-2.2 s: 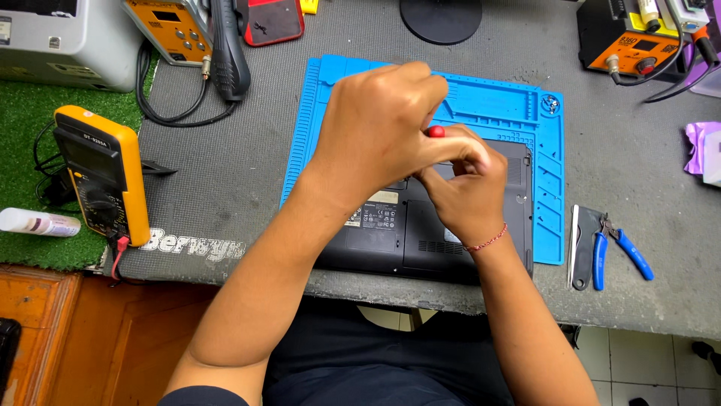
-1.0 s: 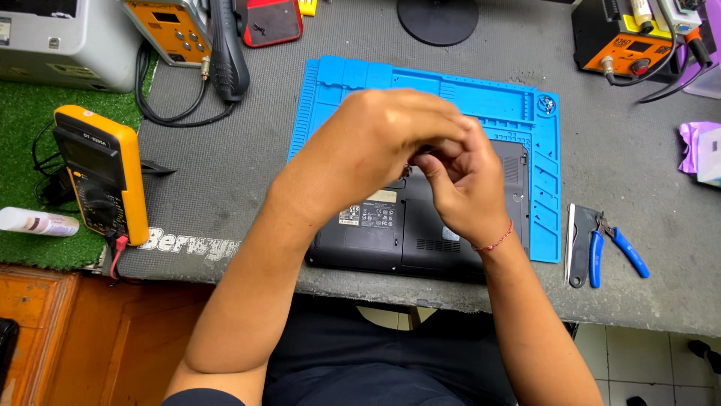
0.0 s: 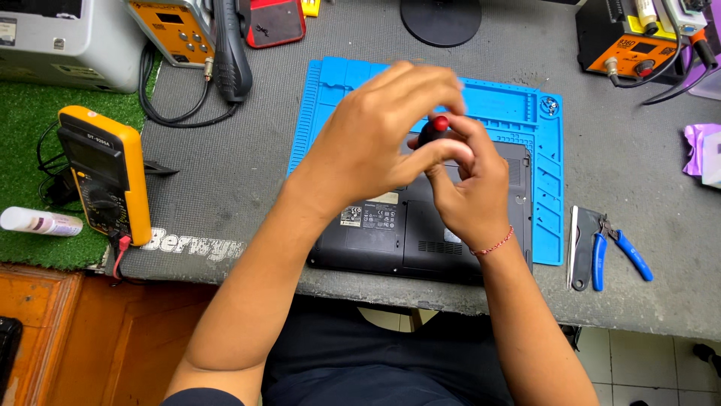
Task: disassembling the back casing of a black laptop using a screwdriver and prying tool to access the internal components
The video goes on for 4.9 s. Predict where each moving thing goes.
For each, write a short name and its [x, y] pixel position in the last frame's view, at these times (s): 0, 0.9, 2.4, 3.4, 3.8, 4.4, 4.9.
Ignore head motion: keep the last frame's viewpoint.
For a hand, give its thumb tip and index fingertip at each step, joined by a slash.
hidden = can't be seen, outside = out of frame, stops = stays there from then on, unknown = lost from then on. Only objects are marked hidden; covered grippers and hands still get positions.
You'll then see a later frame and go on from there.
red and black screwdriver: [431, 132] [529, 167] [459, 228] [360, 183] [351, 171] [353, 166] [358, 179]
black plastic pry spatula: [586, 246] [586, 246] [586, 246] [646, 231] [450, 185] [434, 183] [431, 185]
left hand: [465, 139]/[453, 112] [411, 218]/[402, 189] [451, 207]/[467, 203] [385, 170]/[373, 161] [376, 155]/[367, 155] [377, 148]/[364, 154] [395, 191]/[369, 173]
right hand: [423, 153]/[442, 121] [544, 168]/[563, 148] [470, 265]/[480, 251] [649, 261]/[656, 231] [451, 196]/[465, 192] [430, 193]/[451, 198] [428, 188]/[449, 205]

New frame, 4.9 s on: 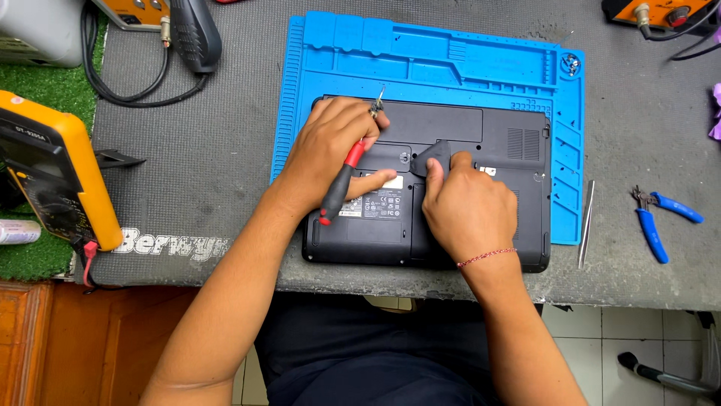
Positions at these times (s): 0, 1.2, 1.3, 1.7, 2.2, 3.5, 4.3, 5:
red and black screwdriver: [353, 160] [389, 185] [390, 184] [390, 182] [396, 179] [389, 172] [277, 125] [310, 130]
black plastic pry spatula: [435, 160] [431, 159] [431, 160] [432, 158] [433, 157] [428, 143] [455, 132] [385, 129]
left hand: [396, 171]/[365, 153] [409, 164]/[396, 165] [410, 164]/[397, 164] [414, 171]/[396, 163] [411, 165]/[400, 160] [408, 170]/[391, 156] [307, 109]/[282, 108] [325, 110]/[314, 116]
right hand: [432, 164]/[455, 183] [433, 167]/[450, 177] [432, 168]/[450, 177] [433, 165]/[449, 176] [434, 165]/[451, 175] [429, 154]/[447, 160] [468, 149]/[471, 137] [400, 135]/[395, 125]

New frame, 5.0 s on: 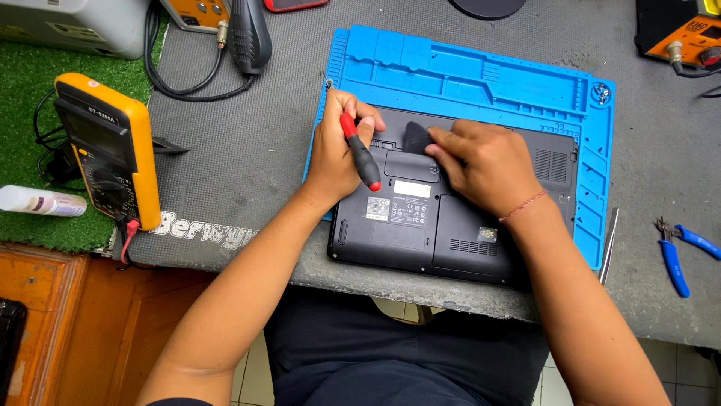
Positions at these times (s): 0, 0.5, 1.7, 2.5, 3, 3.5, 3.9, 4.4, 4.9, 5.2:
red and black screwdriver: [350, 133] [349, 136] [359, 139] [357, 146] [354, 135] [355, 134] [349, 136] [370, 136] [362, 146] [368, 149]
black plastic pry spatula: [419, 139] [457, 116] [595, 118] [548, 67] [616, 94] [654, 127] [687, 156] [646, 199] [627, 211] [627, 211]
small laptop access cover: [411, 167] [411, 165] [555, 102] [525, 83] stops
left hand: [366, 116]/[355, 120] [371, 123]/[355, 123] [388, 128]/[365, 128] [389, 130]/[369, 131] [380, 117]/[368, 117] [383, 115]/[381, 109] [375, 116]/[382, 107] [392, 111]/[388, 117] [388, 124]/[371, 123] [379, 134]/[380, 118]
right hand: [433, 145]/[429, 136] [429, 154]/[463, 125] [566, 122]/[556, 137] [545, 83]/[551, 75] [614, 120]/[625, 89] unknown

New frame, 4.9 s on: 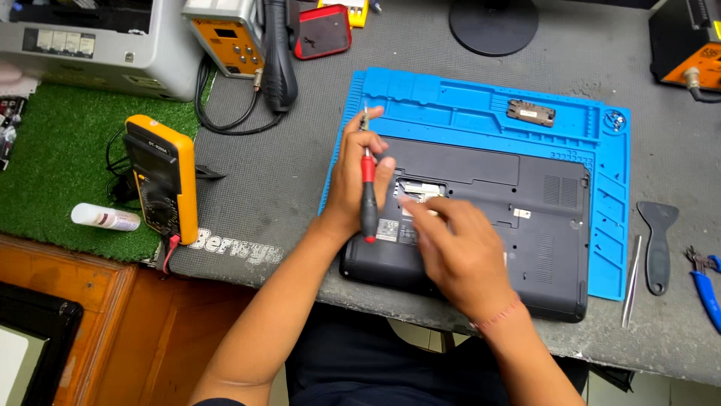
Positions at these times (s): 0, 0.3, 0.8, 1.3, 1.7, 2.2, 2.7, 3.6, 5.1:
red and black screwdriver: [368, 175] [375, 178] [652, 189] [642, 207] [636, 202] [596, 178] [387, 89] [385, 92] [365, 104]
left hand: [391, 155]/[377, 155] [388, 164]/[387, 150] [381, 163]/[385, 127] [353, 140]/[365, 118] [355, 138]/[357, 119] [347, 147]/[360, 121] [350, 108]/[369, 122] [341, 104]/[367, 115] [369, 80]/[380, 79]
right hand: [423, 222]/[411, 203] [397, 198]/[375, 197] [689, 184]/[672, 172] [682, 203]/[657, 198] [677, 205]/[653, 205] [643, 175]/[623, 168] [385, 83]/[400, 69] [358, 97]/[398, 84] [373, 109]/[374, 93]

